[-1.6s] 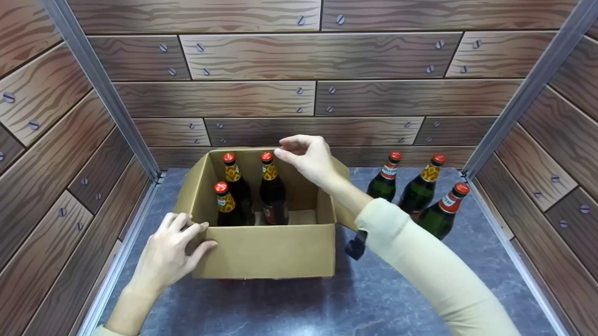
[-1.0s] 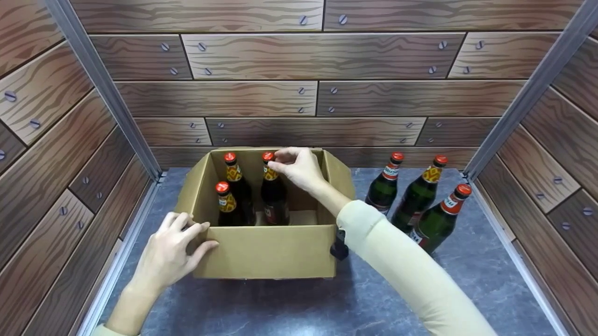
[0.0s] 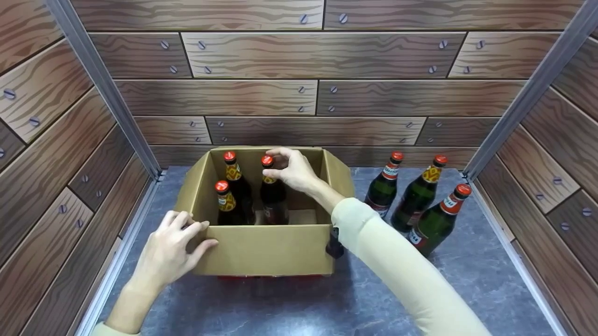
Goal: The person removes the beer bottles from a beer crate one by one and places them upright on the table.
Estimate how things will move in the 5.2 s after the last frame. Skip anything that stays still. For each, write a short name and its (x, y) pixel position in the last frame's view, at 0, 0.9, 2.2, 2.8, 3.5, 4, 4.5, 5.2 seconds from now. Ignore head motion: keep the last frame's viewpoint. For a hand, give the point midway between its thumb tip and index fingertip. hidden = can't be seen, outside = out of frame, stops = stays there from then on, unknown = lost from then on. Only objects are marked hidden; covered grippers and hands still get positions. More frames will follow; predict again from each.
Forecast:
green beer bottle with red cap and yellow neck label: (273, 193) (278, 201) (301, 186) (308, 174) (326, 151) (340, 141) (372, 148) (405, 182)
right hand: (275, 169) (282, 183) (309, 154) (318, 130) (344, 98) (366, 83) (398, 91) (429, 135)

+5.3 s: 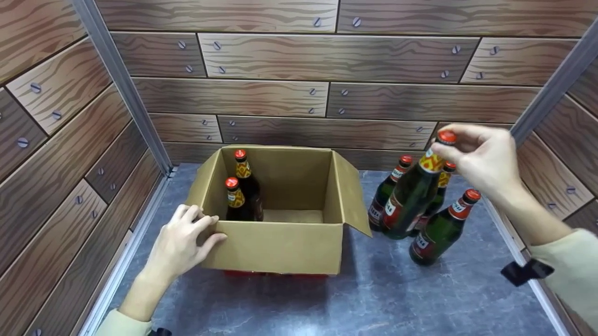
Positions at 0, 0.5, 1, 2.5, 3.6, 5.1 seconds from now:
green beer bottle with red cap and yellow neck label: (412, 191) (403, 215) (398, 229) stops
right hand: (438, 147) (425, 179) (417, 196) (379, 181) (259, 200) (238, 196)

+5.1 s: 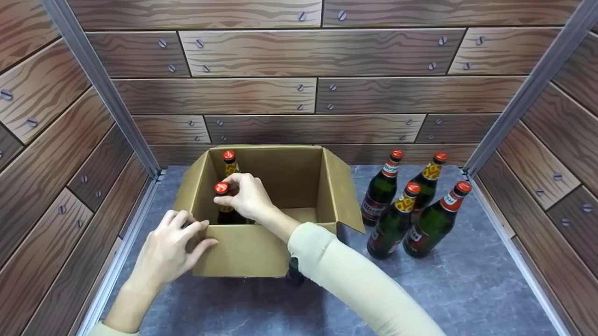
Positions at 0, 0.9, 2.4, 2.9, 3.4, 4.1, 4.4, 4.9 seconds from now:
green beer bottle with red cap and yellow neck label: (229, 214) (233, 211) (283, 182) (314, 168) (348, 160) (410, 197) (426, 214) (437, 238)
right hand: (229, 199) (237, 193) (296, 138) (332, 113) (372, 99) (444, 140) (461, 164) (474, 195)

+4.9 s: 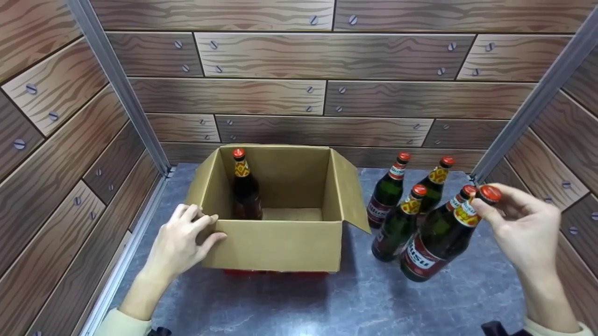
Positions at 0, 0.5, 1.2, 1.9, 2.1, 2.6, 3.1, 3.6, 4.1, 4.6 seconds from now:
green beer bottle with red cap and yellow neck label: (443, 238) (448, 259) (457, 262) (459, 262) (460, 262) (459, 254) stops
right hand: (480, 198) (479, 222) (491, 230) (492, 231) (491, 231) (479, 208) (389, 191) (322, 179) (269, 166) (253, 155)

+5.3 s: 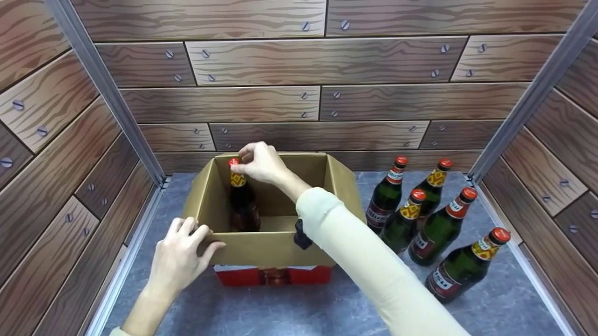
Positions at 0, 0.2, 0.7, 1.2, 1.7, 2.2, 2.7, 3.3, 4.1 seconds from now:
green beer bottle with red cap and yellow neck label: (243, 197) (242, 198) (242, 202) (244, 205) (254, 206) (270, 208) (284, 197) (301, 183) (354, 165)
right hand: (245, 168) (243, 172) (241, 178) (245, 187) (256, 186) (274, 187) (289, 168) (311, 139) (375, 99)

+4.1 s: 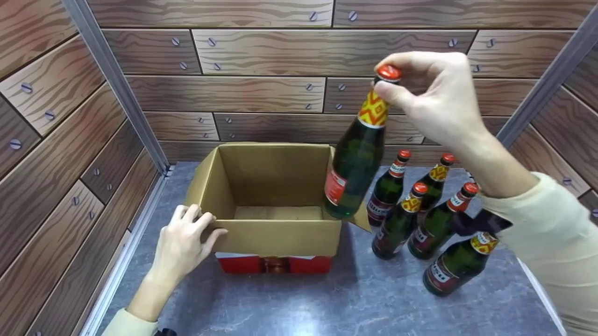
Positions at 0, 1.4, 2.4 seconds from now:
green beer bottle with red cap and yellow neck label: (358, 155) (415, 259) (409, 263)
right hand: (380, 90) (447, 221) (435, 231)

